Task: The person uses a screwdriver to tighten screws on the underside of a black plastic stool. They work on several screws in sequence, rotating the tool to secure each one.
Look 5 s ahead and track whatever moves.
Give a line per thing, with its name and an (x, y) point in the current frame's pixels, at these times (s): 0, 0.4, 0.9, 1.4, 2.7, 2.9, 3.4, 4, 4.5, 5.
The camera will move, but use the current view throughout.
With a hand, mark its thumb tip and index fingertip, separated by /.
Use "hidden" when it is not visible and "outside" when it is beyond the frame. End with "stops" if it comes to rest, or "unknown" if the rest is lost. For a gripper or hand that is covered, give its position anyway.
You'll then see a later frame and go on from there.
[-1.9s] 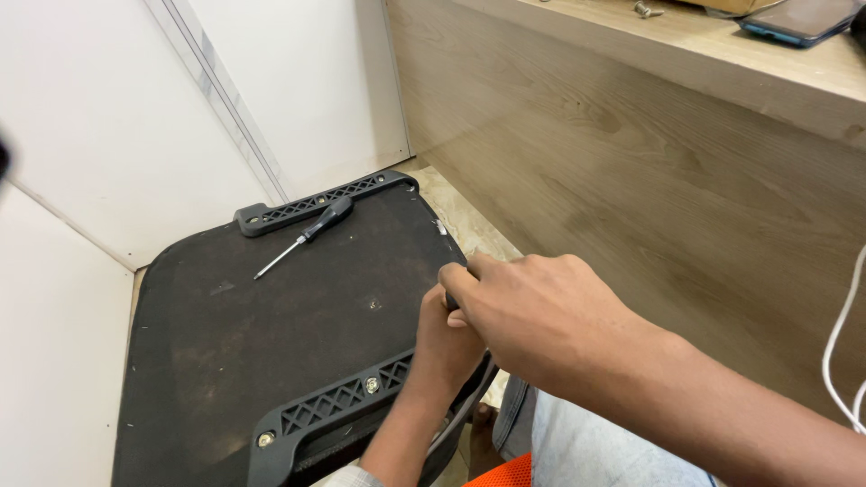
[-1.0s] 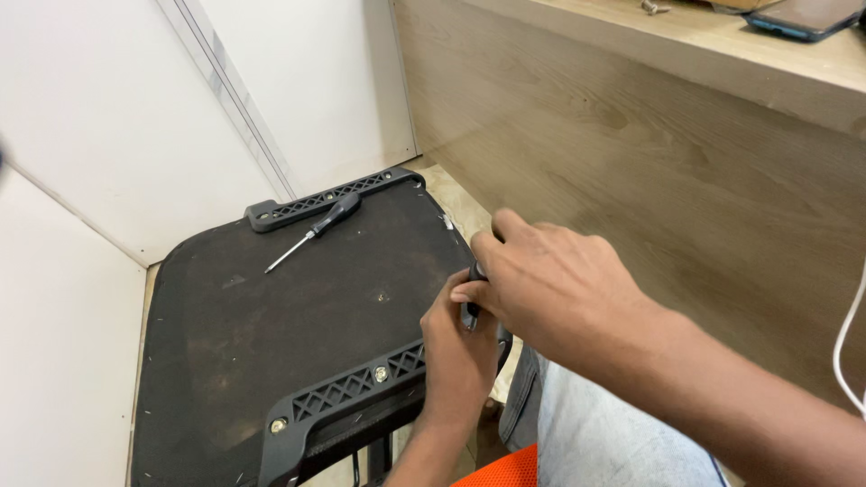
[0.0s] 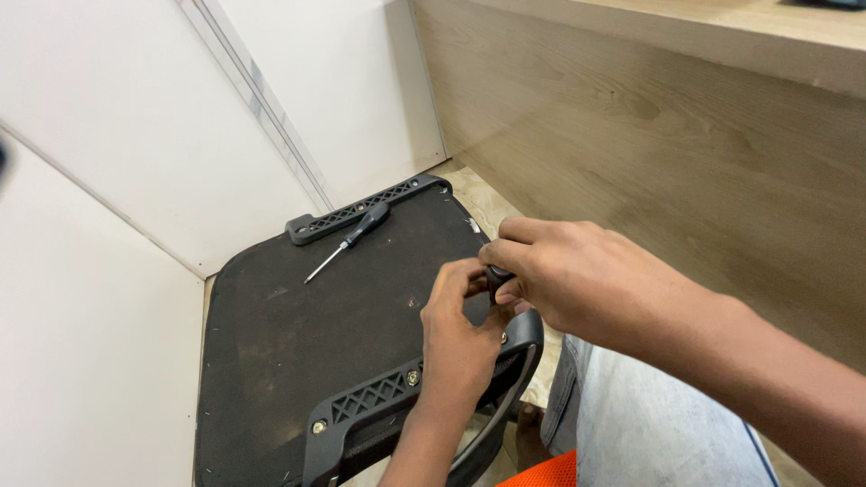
red and black screwdriver: (498, 284) (495, 288) (495, 301) (489, 305) (490, 280) (481, 277) (476, 276) (487, 269) (495, 268) (485, 273)
left hand: (517, 301)/(496, 271) (526, 301)/(498, 270) (523, 308)/(500, 270) (510, 313)/(494, 277) (502, 319)/(473, 289) (486, 360)/(447, 318) (438, 382)/(405, 348) stops
right hand: (515, 308)/(515, 285) (518, 303)/(497, 275) (504, 315)/(511, 288) (488, 323)/(509, 295) (485, 285)/(478, 245) (494, 278)/(456, 224) (465, 282)/(444, 229) (485, 278)/(463, 224) (484, 266)/(481, 216) (462, 282)/(447, 216)

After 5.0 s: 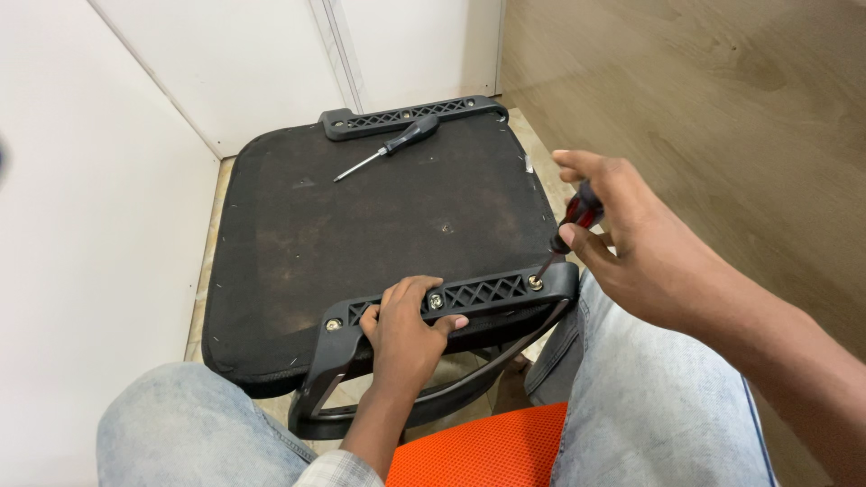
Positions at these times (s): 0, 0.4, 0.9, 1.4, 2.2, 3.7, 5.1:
red and black screwdriver: (574, 223) (555, 229) (564, 230) (572, 225) (555, 230) (566, 223) (568, 228)
left hand: (465, 323)/(439, 284) (466, 323)/(440, 286) (467, 322)/(441, 284) (466, 322)/(440, 283) (463, 322)/(437, 284) (570, 245)/(555, 213) (573, 267)/(562, 212)
right hand: (546, 226)/(548, 147) (545, 235)/(515, 152) (547, 239)/(555, 180) (562, 234)/(567, 159) (563, 252)/(549, 161) (560, 242)/(555, 164) (613, 216)/(589, 196)

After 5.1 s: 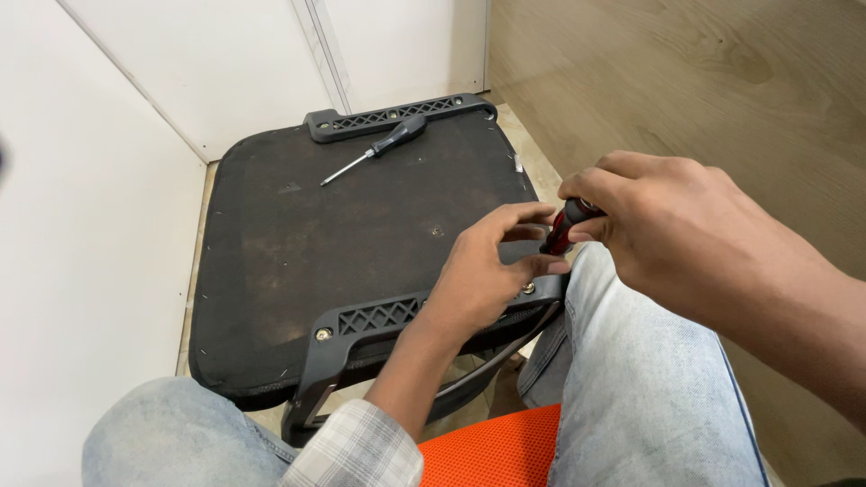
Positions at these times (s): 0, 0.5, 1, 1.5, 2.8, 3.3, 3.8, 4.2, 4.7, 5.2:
red and black screwdriver: (560, 231) (558, 220) (560, 239) (559, 226) (571, 257) (562, 254) (575, 241) (567, 247) (553, 239) (545, 232)
left hand: (565, 271)/(554, 215) (557, 258)/(553, 224) (582, 271)/(562, 225) (573, 261)/(561, 197) (564, 272)/(562, 222) (586, 272)/(578, 227) (585, 258)/(584, 228) (595, 261)/(585, 219) (571, 250)/(564, 241) (561, 243)/(560, 226)
right hand: (604, 219)/(580, 199) (549, 239)/(615, 237) (604, 244)/(591, 223) (550, 233)/(612, 256) (631, 283)/(563, 246) (590, 244)/(627, 252) (634, 254)/(584, 232) (599, 231)/(634, 243) (567, 247)/(576, 226) (558, 243)/(543, 185)

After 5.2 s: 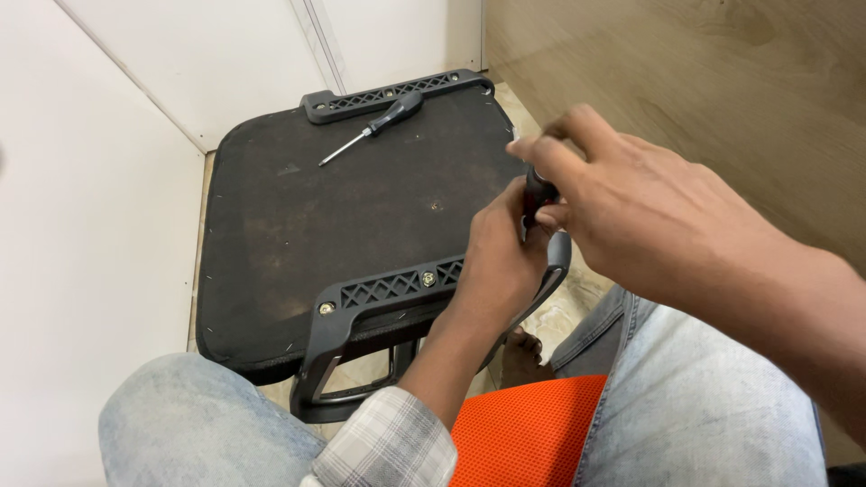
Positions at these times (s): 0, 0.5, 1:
left hand: (552, 209)/(552, 193) (550, 226)/(547, 221) (478, 337)/(457, 254)
right hand: (548, 205)/(533, 149) (522, 202)/(579, 195) (496, 200)/(528, 162)

